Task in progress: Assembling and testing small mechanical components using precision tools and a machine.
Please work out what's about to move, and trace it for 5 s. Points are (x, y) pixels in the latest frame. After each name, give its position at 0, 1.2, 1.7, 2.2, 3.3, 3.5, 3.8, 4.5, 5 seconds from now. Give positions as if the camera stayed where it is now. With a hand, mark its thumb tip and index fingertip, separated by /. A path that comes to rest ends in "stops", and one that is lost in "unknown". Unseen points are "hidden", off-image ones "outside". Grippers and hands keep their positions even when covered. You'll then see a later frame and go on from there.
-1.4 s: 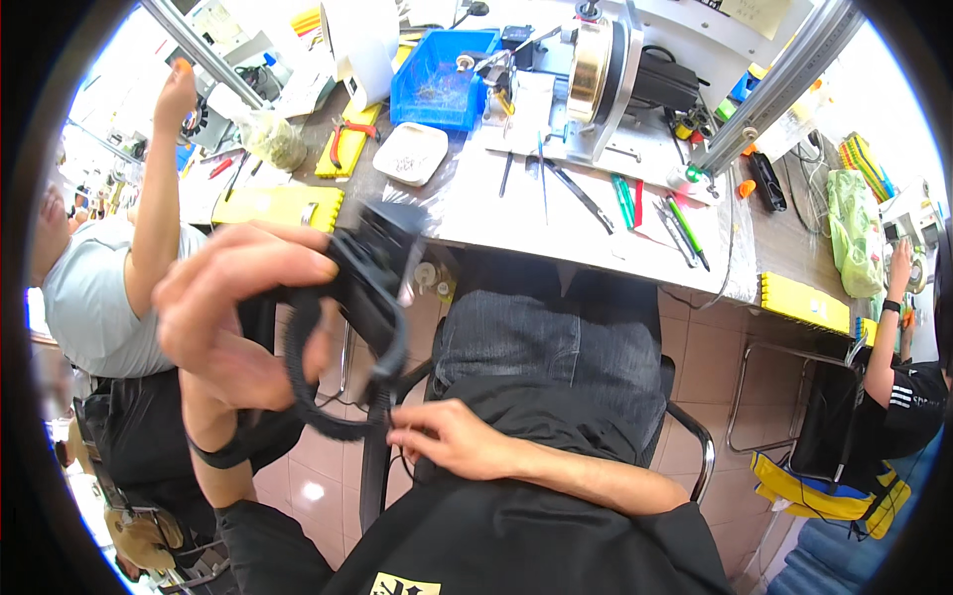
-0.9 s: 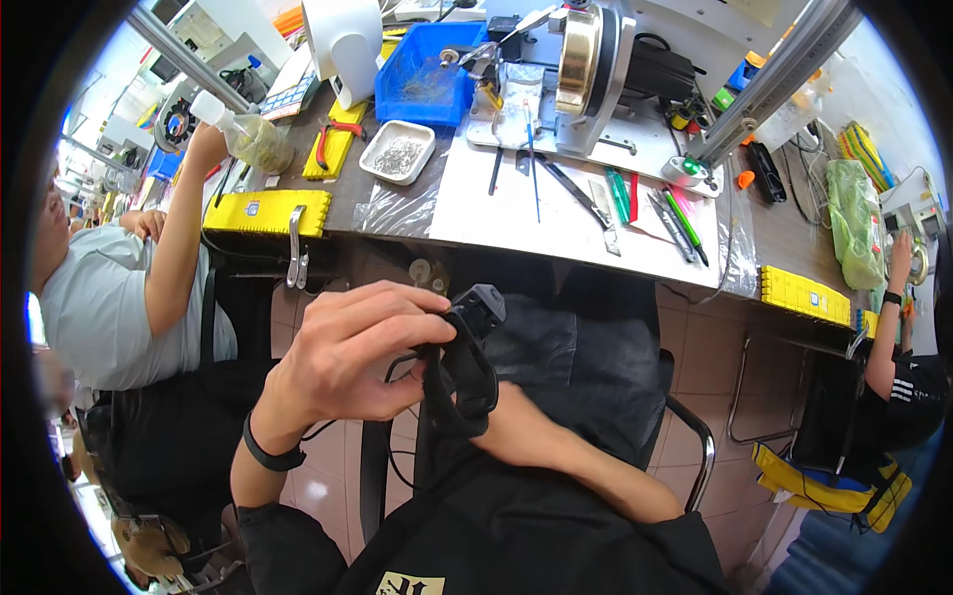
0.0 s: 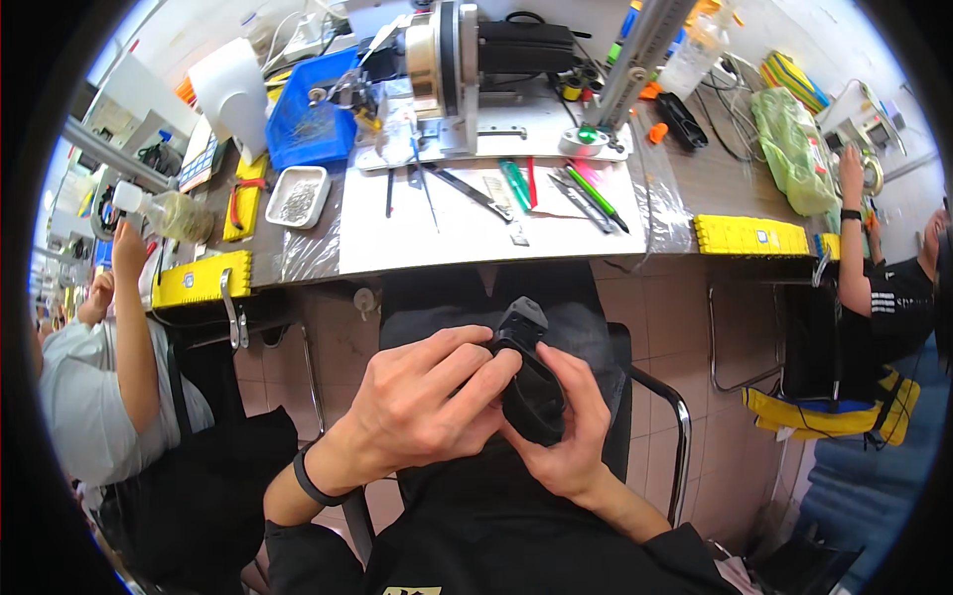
black wrist camera with strap: (526, 357) hidden hidden (698, 519) (709, 367) (699, 362) (700, 324) (696, 326) (723, 305)
left hand: (483, 386)/(512, 358) (290, 524)/(299, 510) outside (247, 442)/(253, 435) (681, 426)/(705, 294) (679, 398)/(700, 285) (688, 357)/(695, 278) (687, 343)/(708, 318) (711, 341)/(721, 316)
right hand: (492, 422)/(545, 342) (583, 535)/(581, 523) (575, 556)/(564, 541) (716, 532)/(696, 504) (713, 376)/(707, 336) (710, 383)/(714, 329) (695, 386)/(734, 314) (693, 342)/(686, 325) (763, 334)/(746, 296)

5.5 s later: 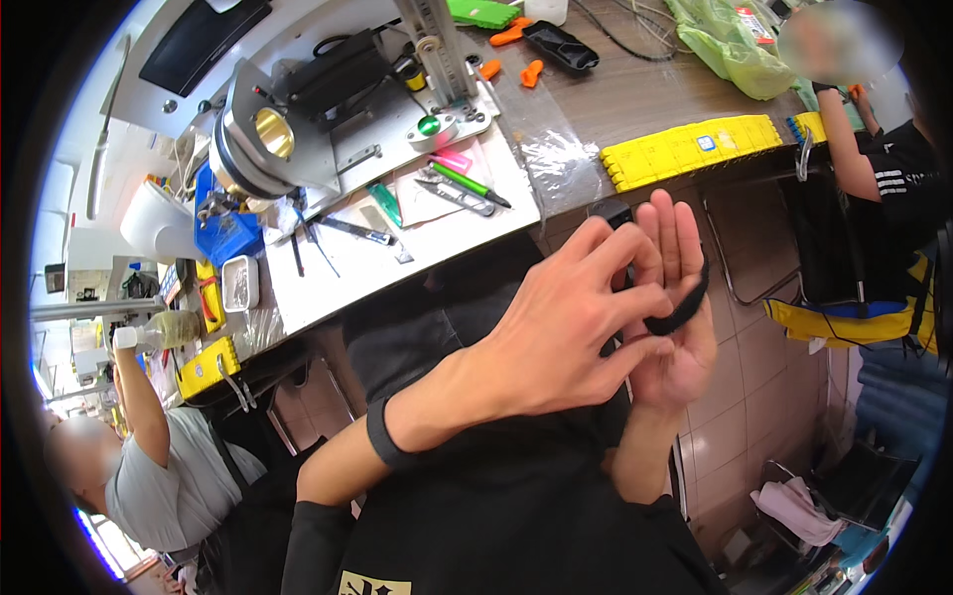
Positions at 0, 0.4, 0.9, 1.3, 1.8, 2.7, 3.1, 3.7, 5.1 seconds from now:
black wrist camera with strap: (640, 275) (675, 314) (660, 358) (649, 384) (577, 341) (580, 352) (606, 346) (667, 329) (678, 302)
left hand: (649, 345)/(657, 313) (628, 387)/(643, 361) (625, 453)/(655, 444) (587, 439)/(609, 434) (554, 435)/(560, 413) (545, 398)/(539, 361) (554, 443)/(545, 422) (611, 389)/(587, 375) (570, 417)/(611, 420)
right hand: (717, 278)/(682, 206) (754, 368)/(692, 267) (871, 396)/(735, 148) (826, 163)/(808, 171) unknown

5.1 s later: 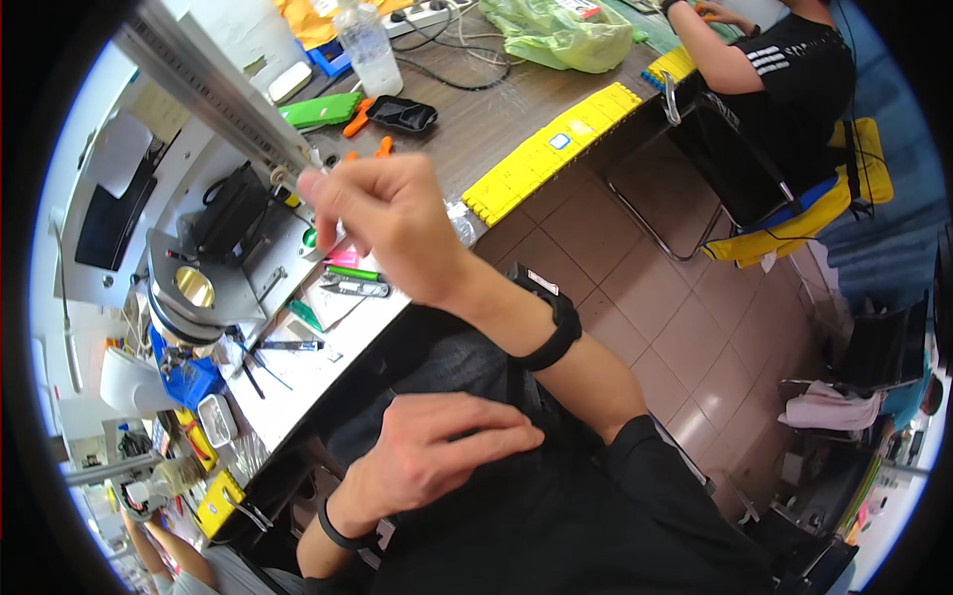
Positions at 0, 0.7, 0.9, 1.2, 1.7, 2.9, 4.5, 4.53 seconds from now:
black wrist camera with strap: (545, 309) (514, 321) (496, 327) (478, 342) (452, 361) (300, 471) (263, 443) (263, 442)
left hand: (500, 444)/(533, 435) (504, 393)/(505, 371) (505, 392)/(498, 368) (486, 400)/(484, 378) (510, 420)/(500, 376) (159, 402)/(166, 387) (203, 497)/(203, 499) (210, 506)/(210, 508)
right hand: (303, 188)/(323, 242) (286, 329)/(312, 325) (299, 353)/(312, 345) (281, 377)/(298, 366) (228, 411)/(267, 428) (213, 364)/(222, 382) (234, 455)/(229, 451) (236, 456)/(230, 453)

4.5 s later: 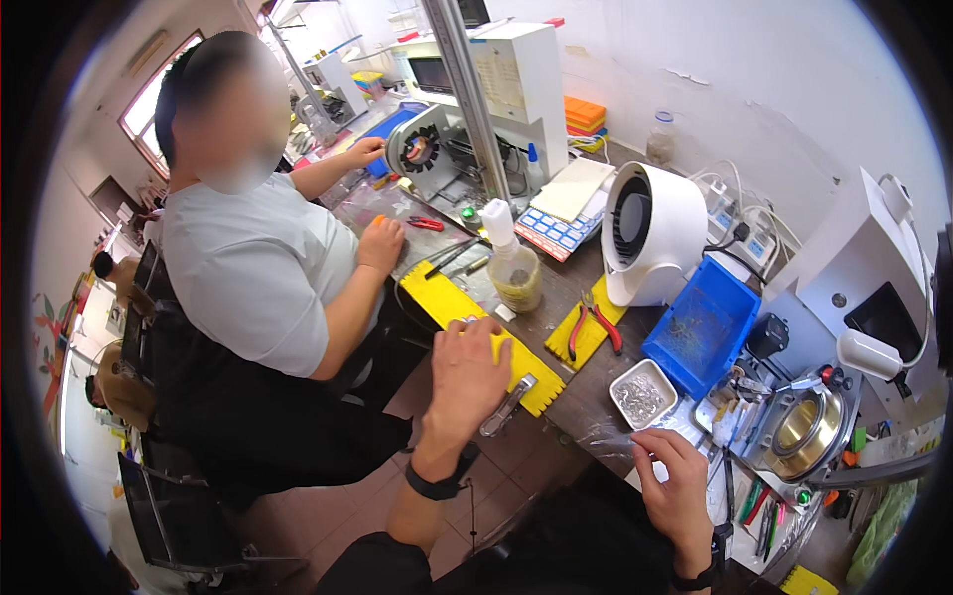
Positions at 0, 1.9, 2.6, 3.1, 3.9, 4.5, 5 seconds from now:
black wrist camera with strap: (715, 556) (658, 573) (670, 576) (675, 552) (678, 554) (682, 561) (689, 585)
left hand: (509, 343)/(498, 334) (573, 304)/(566, 307) (593, 325)/(589, 319) (609, 367)/(612, 363) (626, 425)/(633, 417) (640, 445)/(645, 437) outside
right hand: (638, 453)/(639, 441) (534, 505)/(518, 480) (545, 522)/(540, 488) (559, 488)/(562, 468) (559, 492)/(556, 476) (574, 494)/(569, 480) (606, 511)/(603, 500)

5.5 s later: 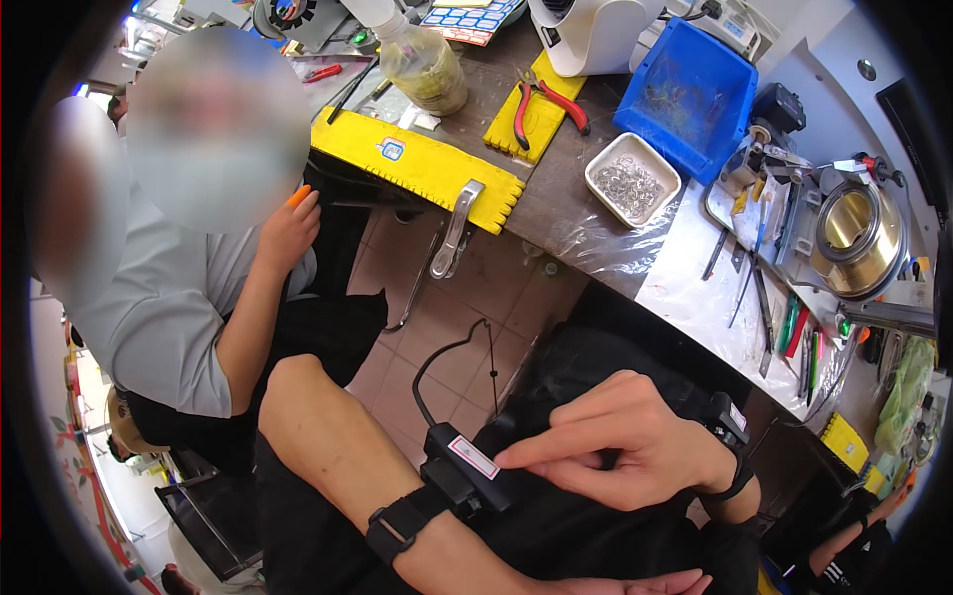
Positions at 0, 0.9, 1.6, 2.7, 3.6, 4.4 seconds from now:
black wrist camera with strap: (730, 434) (689, 417) (715, 441) (709, 405) (800, 484) (829, 477)
left hand: (695, 585)/(705, 578) (579, 457)/(571, 467) (677, 523)/(650, 514) (684, 464)/(708, 397) (706, 380)/(722, 369) (749, 347)/(752, 341)
right hand: (551, 464)/(513, 460) (495, 423)/(464, 414) (516, 394)/(495, 387) (507, 351)/(518, 353) (697, 400)/(689, 376) (921, 386)/(931, 391)

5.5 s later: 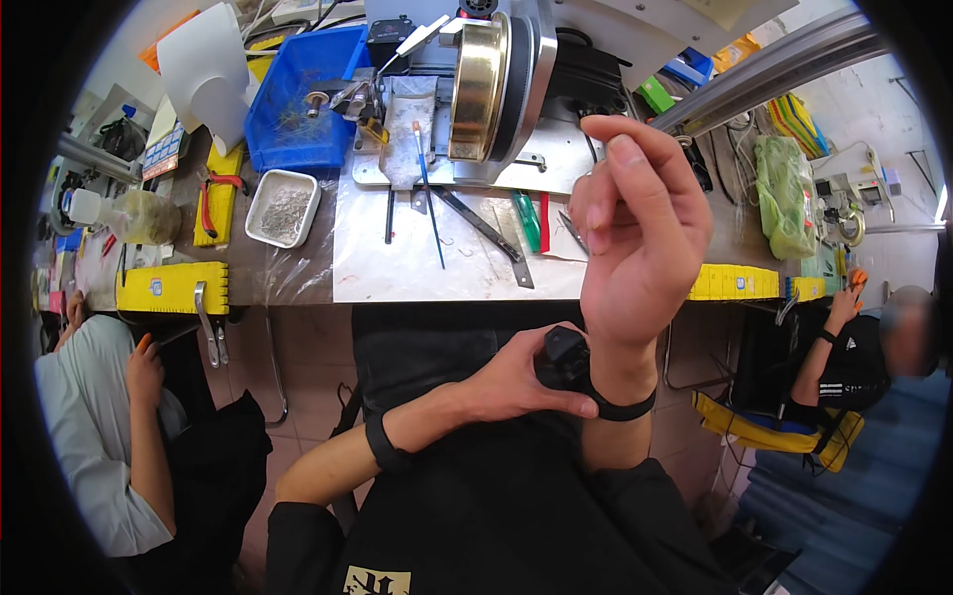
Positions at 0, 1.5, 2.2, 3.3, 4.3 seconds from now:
black wrist camera with strap: (578, 372) (580, 380) (581, 381) (570, 326) (537, 319)
left hand: (596, 415)/(601, 354) (582, 408)/(573, 351) (565, 413)/(585, 343) (392, 86)/(384, 80) (380, 79)/(372, 78)
right hand: (620, 148)/(589, 125) (470, 224)/(465, 204) (445, 223)/(439, 211) (365, 186)/(377, 142) (367, 131)/(369, 134)

